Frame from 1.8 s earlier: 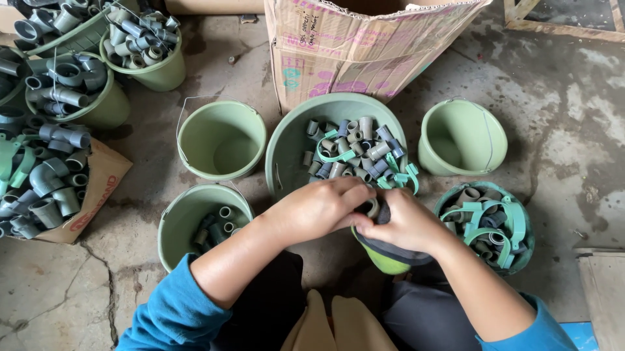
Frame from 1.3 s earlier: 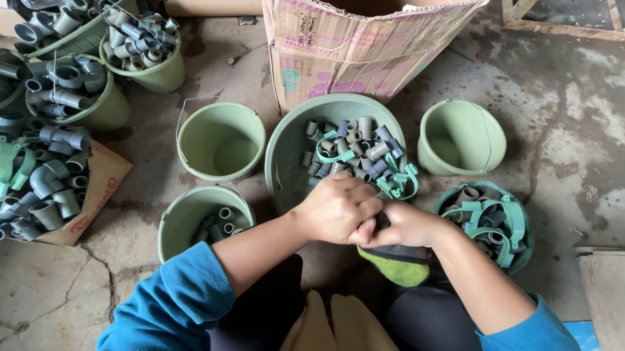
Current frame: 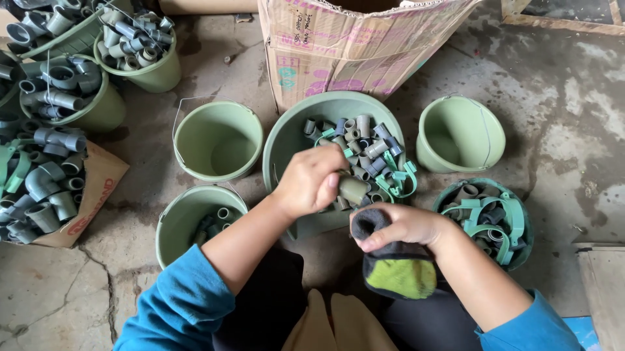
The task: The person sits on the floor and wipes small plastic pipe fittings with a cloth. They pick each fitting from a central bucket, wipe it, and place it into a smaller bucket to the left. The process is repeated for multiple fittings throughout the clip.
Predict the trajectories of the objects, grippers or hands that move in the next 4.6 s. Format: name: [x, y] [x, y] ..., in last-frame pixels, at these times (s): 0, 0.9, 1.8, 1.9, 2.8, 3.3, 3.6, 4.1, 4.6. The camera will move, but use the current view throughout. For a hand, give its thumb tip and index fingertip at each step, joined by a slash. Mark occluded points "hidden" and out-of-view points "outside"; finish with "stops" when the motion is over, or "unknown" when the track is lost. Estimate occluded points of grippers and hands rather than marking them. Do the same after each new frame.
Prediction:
grey and lime-green cloth: [395, 263] [374, 210] [359, 187] [368, 196] [378, 219] [372, 231] [391, 258] [378, 190] [391, 197]
olive-grey plastic pipe socket: [353, 189] [351, 161] hidden hidden hidden hidden [360, 197] [346, 163] [368, 168]
left hand: [332, 178]/[349, 172] [363, 176]/[355, 126] [357, 167]/[355, 174] [367, 182]/[359, 174] [366, 173]/[352, 188] [357, 173]/[350, 190] [347, 190]/[355, 184] [344, 165]/[337, 148] [367, 182]/[358, 165]
right hand: [364, 254]/[358, 246] [380, 160]/[374, 166] [353, 198]/[356, 155] [358, 204]/[366, 163] [362, 210]/[368, 192] [351, 218]/[349, 201] [354, 241]/[342, 229] [363, 195]/[376, 157] [384, 175]/[391, 166]

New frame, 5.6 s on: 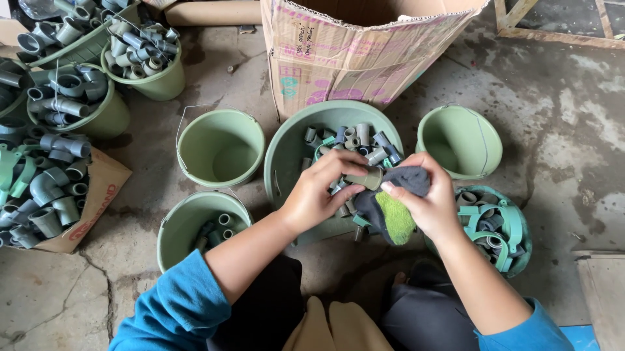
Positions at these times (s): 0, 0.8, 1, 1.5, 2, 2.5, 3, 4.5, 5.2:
grey and lime-green cloth: [393, 205] [381, 211] [378, 223] [396, 196] [401, 200] [393, 210] [416, 178] [325, 210] [203, 225]
olive-grey plastic pipe socket: [365, 177] [357, 176] [361, 180] [350, 168] [365, 187] [361, 186] [362, 169] [233, 209] [195, 267]
left hand: [365, 186]/[367, 171] [362, 185]/[356, 155] [366, 199]/[361, 139] [358, 182]/[361, 149] [371, 188]/[369, 179] [363, 180]/[364, 173] [365, 182]/[355, 162] [220, 212]/[230, 196] [191, 256]/[194, 258]
right hand: [385, 185]/[396, 171] [374, 192]/[387, 183] [373, 188]/[386, 171] [390, 177]/[399, 160] [377, 188]/[387, 187] [376, 195]/[390, 189] [436, 160]/[429, 145] [329, 160]/[315, 171] [185, 222]/[188, 210]

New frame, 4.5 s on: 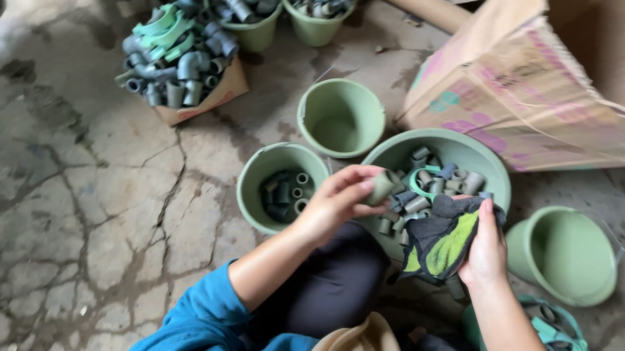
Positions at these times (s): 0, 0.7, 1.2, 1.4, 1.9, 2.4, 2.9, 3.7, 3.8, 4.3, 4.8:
grey and lime-green cloth: [444, 239] [311, 176] [321, 178] [325, 176] [390, 190] [501, 261] [489, 261] [499, 259] [505, 255] [500, 274] [512, 284]
olive-grey plastic pipe socket: [380, 188] [272, 203] [287, 214] hidden hidden hidden hidden hidden hidden hidden hidden
olive-grey plastic pipe socket: hidden hidden hidden hidden hidden hidden hidden [494, 197] [497, 208] [506, 231] [517, 260]
left hand: [370, 184]/[382, 175] [275, 192]/[274, 194] [288, 219]/[286, 203] [290, 214]/[286, 202] [342, 203]/[343, 187] [411, 223]/[414, 210] [453, 184]/[462, 176] [488, 209]/[511, 189] [494, 220]/[523, 203] [495, 260]/[520, 256] [522, 283]/[520, 252]
right hand: [488, 199]/[457, 198] [299, 164]/[304, 154] [309, 162]/[315, 154] [311, 162]/[318, 152] [393, 190]/[413, 163] [518, 257]/[517, 256] [507, 253]/[495, 249] [525, 249]/[510, 245] [537, 243]/[520, 237] [535, 246]/[522, 240] [489, 279]/[523, 238]

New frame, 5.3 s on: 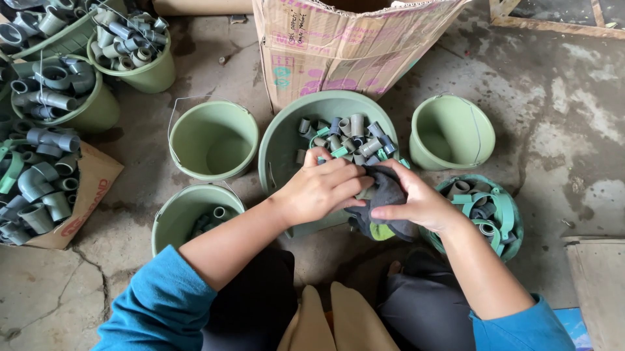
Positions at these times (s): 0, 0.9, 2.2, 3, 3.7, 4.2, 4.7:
grey and lime-green cloth: [383, 207] [377, 179] [376, 171] [378, 192] [400, 177] [383, 209] [375, 175]
olive-grey plastic pipe socket: [366, 190] [363, 183] [359, 174] [364, 167] [357, 164] [368, 188] [364, 181]
left hand: [368, 207]/[365, 184] [368, 165]/[363, 196] [361, 153]/[351, 184] [371, 176]/[356, 172] [362, 181]/[354, 155] [384, 198]/[369, 175] [364, 158]/[367, 184]
right hand: [371, 219]/[368, 174] [376, 188]/[380, 166] [376, 175]/[378, 162] [384, 152]/[379, 155] [424, 140]/[406, 142] [378, 161]/[370, 162] [355, 178]/[373, 159]

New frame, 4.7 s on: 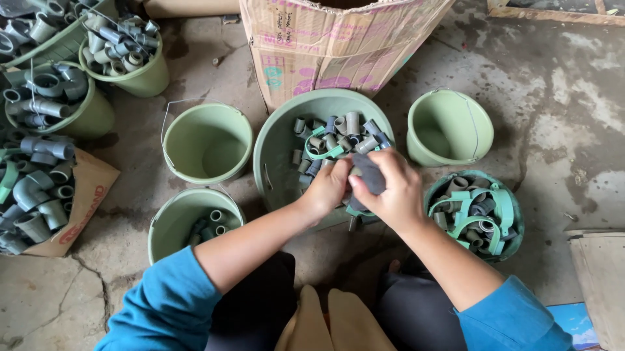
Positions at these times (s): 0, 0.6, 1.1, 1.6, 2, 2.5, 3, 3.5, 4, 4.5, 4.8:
grey and lime-green cloth: [367, 175] [363, 206] [377, 188] [374, 193] [375, 206] [373, 205] [376, 201] [378, 196] [372, 202] [371, 214] [391, 190]
olive-grey plastic pipe socket: [355, 183] [351, 175] [349, 165] [342, 167] [351, 176] [354, 172] [353, 170] [352, 165] [347, 172] [354, 167] [348, 160]
left hand: [356, 158]/[361, 184] [355, 179]/[344, 168] [340, 142]/[346, 179] [337, 143]/[333, 180] [351, 157]/[334, 179] [346, 153]/[340, 163] [343, 154]/[343, 159] [346, 159]/[337, 158] [345, 160]/[331, 167] [353, 177]/[359, 152] [352, 166]/[355, 147]
right hand: [346, 179]/[365, 159] [371, 157]/[361, 167] [389, 144]/[393, 141] [355, 182]/[361, 174] [364, 184]/[371, 171] [368, 180]/[367, 171] [365, 175]/[378, 168] [371, 169]/[386, 167] [359, 175]/[372, 174] [353, 188]/[355, 174] [374, 182]/[386, 171]

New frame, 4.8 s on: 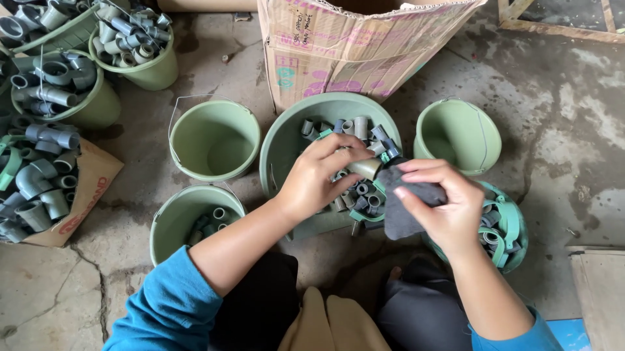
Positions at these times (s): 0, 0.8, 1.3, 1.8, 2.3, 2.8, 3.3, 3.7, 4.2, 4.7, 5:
grey and lime-green cloth: [406, 200] [374, 208] [393, 219] [382, 205] [393, 222] [399, 207] [349, 222] [246, 212] [226, 211] [267, 203] [324, 201]
olive-grey plastic pipe socket: [364, 168] [348, 185] [381, 182] [355, 192] [381, 183] [376, 185] [217, 164] [184, 252] hidden hidden hidden
left hand: [367, 174]/[372, 155] [342, 150]/[347, 180] [379, 197]/[390, 185] [350, 160]/[354, 182] [379, 198]/[381, 177] [369, 196]/[380, 186] [216, 169]/[209, 160] [189, 256]/[178, 246] [221, 251]/[226, 251] [221, 238]/[217, 228] [303, 204]/[303, 149]
right hand: [389, 190]/[401, 180] [362, 196]/[371, 204] [396, 177]/[401, 179] [368, 196]/[384, 203] [399, 172]/[402, 178] [403, 172]/[396, 157] [324, 181]/[326, 185] [235, 178]/[237, 176] [215, 181]/[218, 185] [259, 169]/[248, 185] [313, 168]/[314, 167]

